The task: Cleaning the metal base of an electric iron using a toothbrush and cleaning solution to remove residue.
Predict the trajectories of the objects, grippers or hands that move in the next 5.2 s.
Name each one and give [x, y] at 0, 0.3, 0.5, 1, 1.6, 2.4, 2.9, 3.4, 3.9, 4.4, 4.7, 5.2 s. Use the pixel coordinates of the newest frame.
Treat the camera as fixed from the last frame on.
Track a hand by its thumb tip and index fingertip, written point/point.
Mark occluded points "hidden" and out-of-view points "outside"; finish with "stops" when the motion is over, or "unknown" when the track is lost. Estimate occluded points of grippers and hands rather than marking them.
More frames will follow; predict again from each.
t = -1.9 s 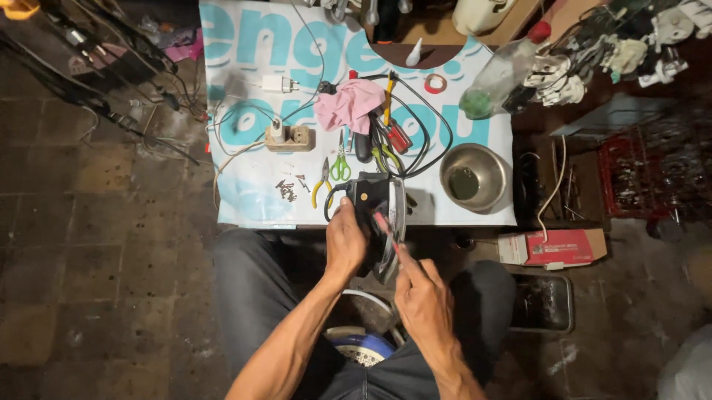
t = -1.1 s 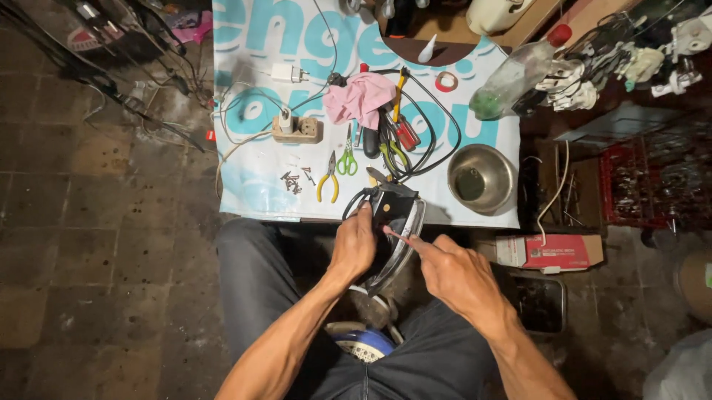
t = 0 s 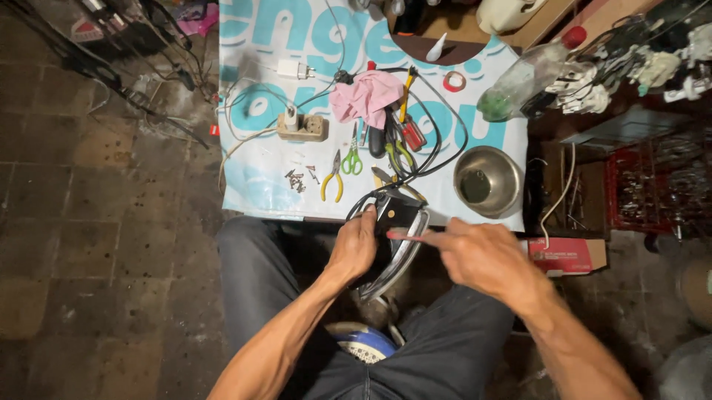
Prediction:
black and chrome electric iron: [392, 240] [389, 240] [390, 242] [390, 240] [384, 235] [384, 239] [378, 232] [372, 221] [363, 210] [366, 218] [360, 217] [358, 218]
red toothbrush: [416, 238] [413, 238] [422, 237] [405, 245] [399, 244] [403, 241] [400, 247] [392, 272] [404, 250] [406, 249] [382, 243] [372, 232]
left hand: [371, 208]/[382, 240] [369, 211]/[378, 242] [369, 211]/[379, 245] [362, 211]/[377, 246] [353, 203]/[362, 245] [357, 208]/[362, 253] [347, 200]/[355, 242] [335, 193]/[344, 229] [342, 183]/[351, 205] [365, 197]/[358, 218] [368, 201]/[356, 199] [369, 202]/[354, 205]
right hand: [444, 247]/[431, 246] [441, 250]/[425, 244] [451, 250]/[436, 242] [427, 264]/[407, 255] [425, 278]/[412, 247] [431, 267]/[409, 239] [425, 282]/[413, 250] [413, 307]/[409, 271] [421, 283]/[415, 257] [418, 275]/[414, 256] [390, 255]/[385, 239] [374, 254]/[367, 234]

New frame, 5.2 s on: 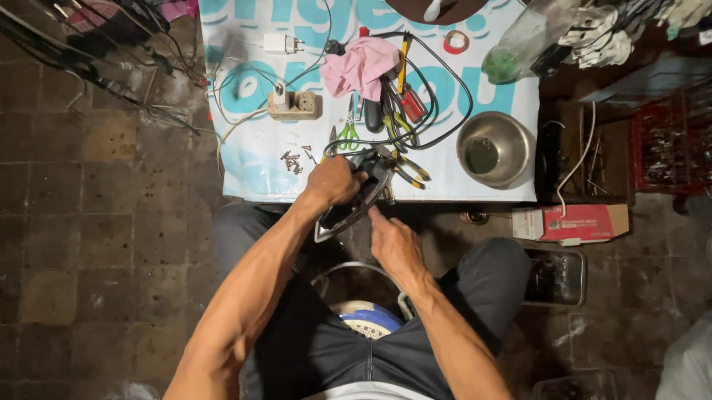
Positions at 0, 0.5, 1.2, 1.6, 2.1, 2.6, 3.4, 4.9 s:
red toothbrush: [372, 209] [370, 211] [371, 219] [368, 217] [371, 210] [375, 211] [376, 205] [397, 216]
right hand: [374, 231]/[366, 212] [373, 229]/[365, 217] [383, 237]/[373, 216] [377, 230]/[367, 214] [380, 224]/[371, 211] [385, 234]/[373, 216] [381, 220]/[371, 208] [403, 231]/[401, 213]

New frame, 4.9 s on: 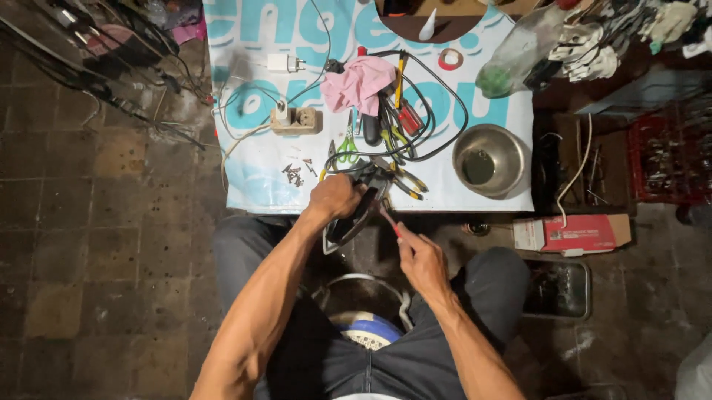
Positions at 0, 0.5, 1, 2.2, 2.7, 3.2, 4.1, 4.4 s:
black and chrome electric iron: [358, 208] [353, 219] [350, 228] [352, 228] [358, 240] [354, 239] stops
red toothbrush: [395, 226] [413, 217] [399, 221] [401, 214] [381, 221] [375, 218] [416, 223] [407, 215]
left hand: [364, 190]/[349, 195] [330, 182]/[335, 189] [320, 195]/[331, 202] [328, 191]/[331, 199] [342, 197]/[348, 208] [336, 198]/[342, 208] [350, 196]/[353, 209] [363, 191]/[359, 211]
right hand: [401, 240]/[399, 223] [425, 237]/[422, 221] [415, 239]/[411, 228] [420, 231]/[418, 215] [395, 232]/[395, 226] [398, 223]/[390, 218] [441, 226]/[431, 221] [427, 226]/[419, 217]

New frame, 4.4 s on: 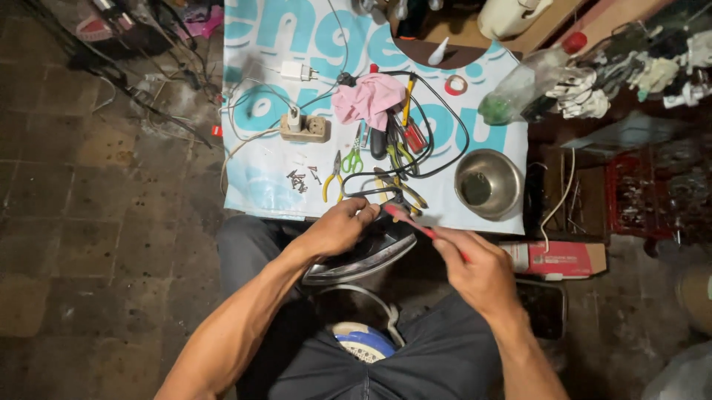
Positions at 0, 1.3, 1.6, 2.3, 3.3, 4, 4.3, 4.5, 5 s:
black and chrome electric iron: [362, 249] [357, 266] [356, 261] [339, 263] [220, 247] [253, 205] [287, 179] [304, 177] [327, 187]
red toothbrush: [421, 228] [433, 184] [449, 190] [467, 190] [445, 192] [377, 204] [364, 188] [360, 191] [385, 206]
left hand: [376, 201]/[370, 221] [381, 228]/[372, 241] [388, 230]/[373, 242] [377, 233]/[363, 240] [277, 253]/[277, 249] [293, 241]/[293, 235] [317, 225]/[312, 220] [325, 223]/[323, 221] [320, 247]/[292, 230]
right hand: [440, 241]/[431, 231] [408, 217]/[413, 190] [420, 222]/[423, 201] [431, 210]/[434, 199] [409, 219]/[412, 208] [360, 225]/[359, 230] [349, 200]/[353, 224] [351, 208]/[354, 229] [354, 217]/[355, 223]

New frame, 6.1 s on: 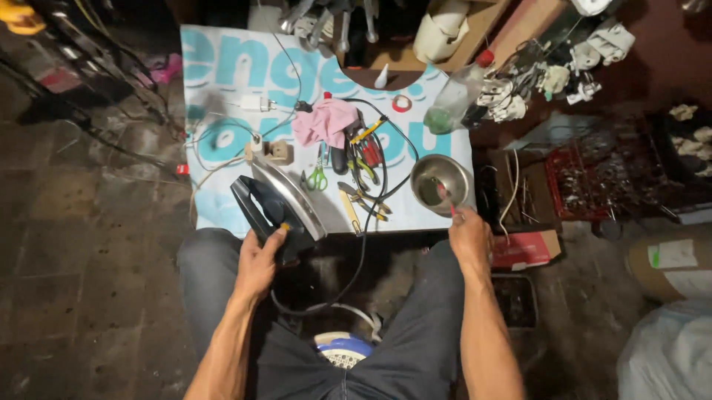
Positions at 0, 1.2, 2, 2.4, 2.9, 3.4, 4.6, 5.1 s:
black and chrome electric iron: [278, 206] [305, 232] [315, 248] stops
red toothbrush: [451, 204] [403, 210] [344, 231] [339, 214] [337, 215] [338, 228] [341, 256] [348, 222]
left hand: [282, 225]/[280, 228] [305, 242]/[303, 245] [318, 238]/[306, 252] [313, 224]/[308, 242] [312, 226]/[306, 241] [316, 237]/[303, 249] [318, 242]/[301, 254] [317, 236]/[303, 250]
right hand: [457, 212]/[454, 206] [416, 229]/[411, 216] [363, 236]/[349, 232] [353, 223]/[343, 224] [353, 220]/[344, 221] [343, 232]/[334, 230] [360, 268]/[351, 266] [355, 227]/[346, 226]

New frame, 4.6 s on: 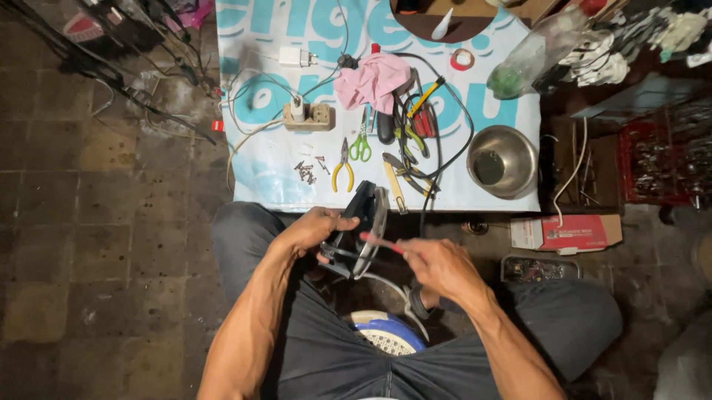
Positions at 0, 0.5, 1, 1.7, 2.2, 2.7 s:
black and chrome electric iron: [358, 230] [360, 228] [362, 233] [367, 234] [370, 218] [372, 197]
red toothbrush: [388, 244] [397, 206] [395, 209] [394, 197] [449, 202] [476, 260]
left hand: [363, 226]/[343, 236] [363, 221]/[347, 234] [364, 231]/[351, 242] [368, 243]/[362, 249] [364, 235]/[361, 237] [367, 213]/[364, 218]
right hand: [410, 260]/[398, 256] [404, 212]/[394, 210] [411, 230]/[402, 217] [406, 214]/[401, 203] [453, 228]/[452, 211] [467, 280]/[468, 268]

